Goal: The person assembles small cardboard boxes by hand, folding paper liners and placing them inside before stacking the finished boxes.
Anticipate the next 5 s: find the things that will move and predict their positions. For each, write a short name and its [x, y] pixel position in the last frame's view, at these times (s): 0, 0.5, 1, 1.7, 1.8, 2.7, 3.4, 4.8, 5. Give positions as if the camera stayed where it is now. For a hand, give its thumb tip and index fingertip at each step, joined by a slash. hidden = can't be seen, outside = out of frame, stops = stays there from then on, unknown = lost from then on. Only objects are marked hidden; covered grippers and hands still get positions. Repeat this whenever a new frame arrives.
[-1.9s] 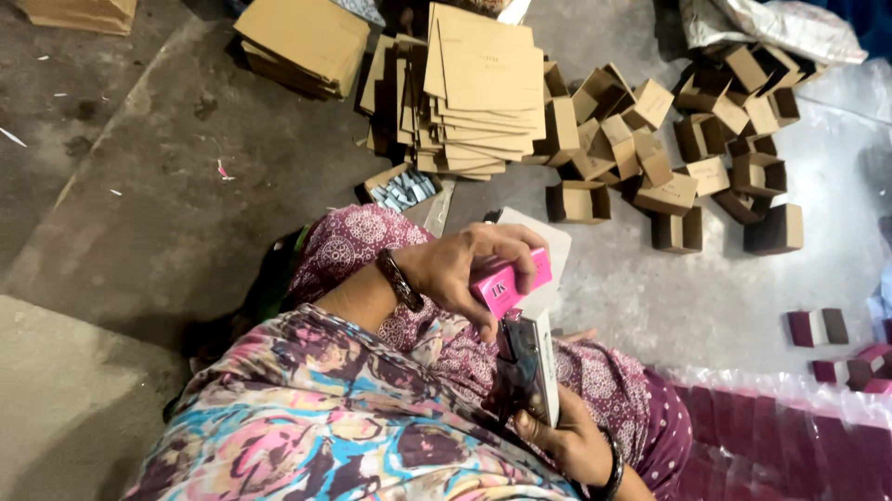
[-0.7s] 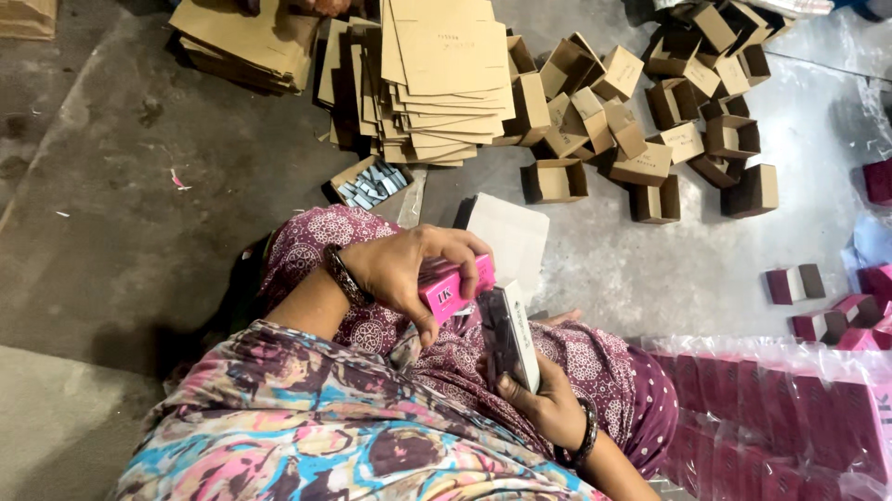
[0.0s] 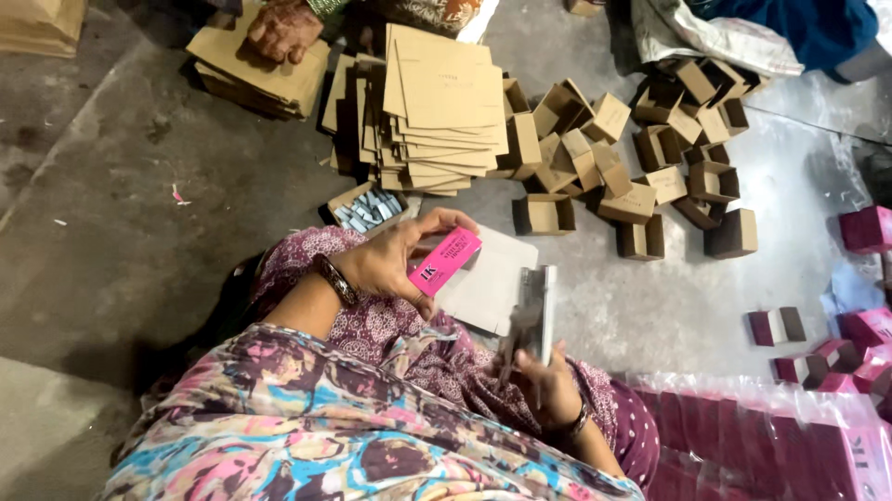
metal stapler: [535, 323] [531, 306] [529, 285] [525, 257] [512, 253] [509, 261] [532, 271] [540, 295] [541, 310]
pink cardboard box: [445, 262] [428, 226] outside hidden hidden hidden hidden hidden hidden
pink and white folding box card: [492, 281] [492, 281] [492, 281] [492, 281] [492, 281] [494, 255] [486, 274] [485, 335] [485, 347]
left hand: [431, 323]/[471, 236] [425, 268]/[439, 199] [672, 359]/[787, 287] [443, 276]/[425, 230] [446, 272]/[423, 228] [452, 299]/[446, 250] [463, 278]/[458, 263] [425, 264]/[436, 305] [440, 294]/[461, 312]
right hand: [519, 356]/[510, 350] [505, 323]/[494, 329] [506, 307]/[500, 311] [499, 285]/[507, 277] [499, 288]/[509, 276] [498, 292]/[506, 280] [507, 296]/[521, 286] [499, 326]/[500, 300] [506, 338]/[511, 298]

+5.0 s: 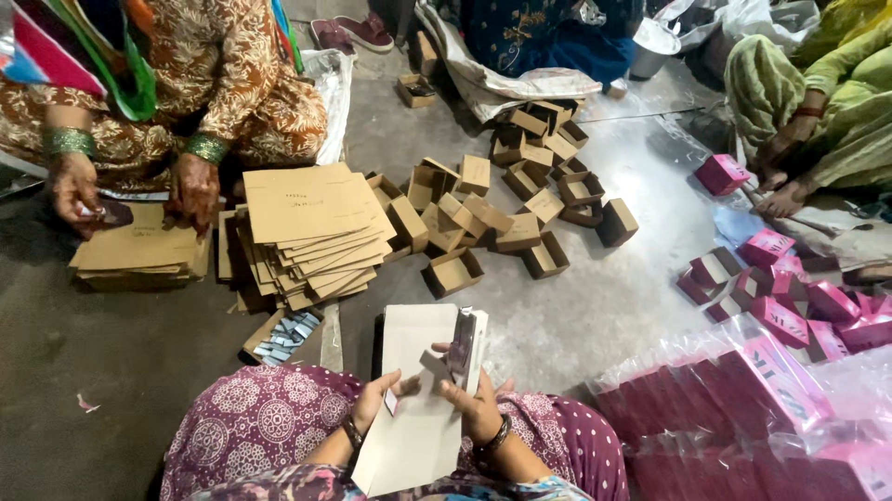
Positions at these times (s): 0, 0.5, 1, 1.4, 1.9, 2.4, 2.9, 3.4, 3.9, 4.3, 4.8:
metal stapler: [467, 351] [454, 362] [452, 363] [486, 380] [467, 419] [463, 441] [442, 453] [444, 431] [451, 432] [458, 404] [483, 379]
pink and white folding box card: [414, 401] [435, 401] [449, 396] [346, 379] [293, 374] [310, 388] [316, 390] [289, 384] [301, 404] [321, 388] [455, 400]
left hand: [396, 372]/[420, 382] [399, 360]/[407, 351] [356, 375]/[384, 367] [292, 339]/[335, 307] [366, 390]/[400, 339] [389, 449]/[403, 387] [381, 461]/[399, 394] [372, 452]/[377, 385] [378, 465]/[401, 389] [402, 429]/[410, 335] [473, 479]/[472, 420]
right hand: [443, 387]/[440, 350] [445, 389]/[450, 362] [442, 383]/[451, 367] [484, 383]/[477, 376] [461, 482]/[458, 458] outside/[466, 485] outside/[433, 499] [439, 480]/[431, 457] [439, 481]/[437, 464] [455, 446]/[449, 442] [486, 392]/[475, 380]

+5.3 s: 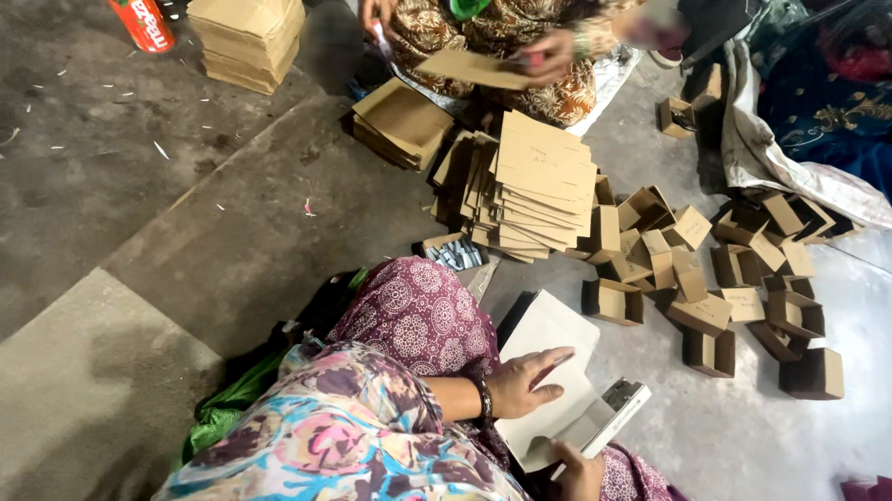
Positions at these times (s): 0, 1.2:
metal stapler: [610, 417] [594, 428]
pink and white folding box card: [549, 411] [522, 430]
left hand: [564, 395]/[572, 351] [544, 379]/[543, 378]

